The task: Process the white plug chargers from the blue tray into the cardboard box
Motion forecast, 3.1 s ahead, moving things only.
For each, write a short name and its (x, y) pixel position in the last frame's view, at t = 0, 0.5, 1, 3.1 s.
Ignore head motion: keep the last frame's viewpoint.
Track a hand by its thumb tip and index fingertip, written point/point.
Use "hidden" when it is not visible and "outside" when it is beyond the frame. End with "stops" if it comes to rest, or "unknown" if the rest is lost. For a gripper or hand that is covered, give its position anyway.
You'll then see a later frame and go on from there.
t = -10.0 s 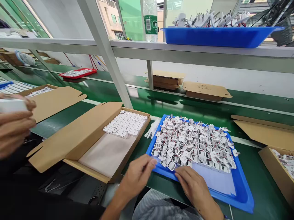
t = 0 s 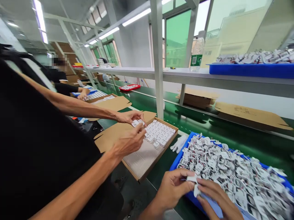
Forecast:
white plug charger: (194, 183) (189, 179) (191, 180) (192, 181)
left hand: (194, 186)/(195, 177) (192, 179)/(191, 173) (193, 189)/(193, 172) (193, 189)/(195, 182)
right hand: (200, 196)/(197, 188) (196, 190)/(194, 183) (200, 192)/(196, 184) (197, 189)/(194, 170)

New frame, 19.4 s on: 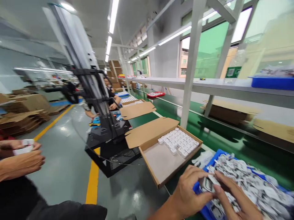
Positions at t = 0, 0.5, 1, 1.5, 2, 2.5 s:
white plug charger with open cap: (209, 183) (205, 178) (204, 176) (207, 178) stops
left hand: (214, 196)/(212, 177) (204, 184)/(202, 172) (198, 183)/(203, 174) (202, 181)/(206, 174) (203, 183)/(207, 178) (206, 184)/(209, 179)

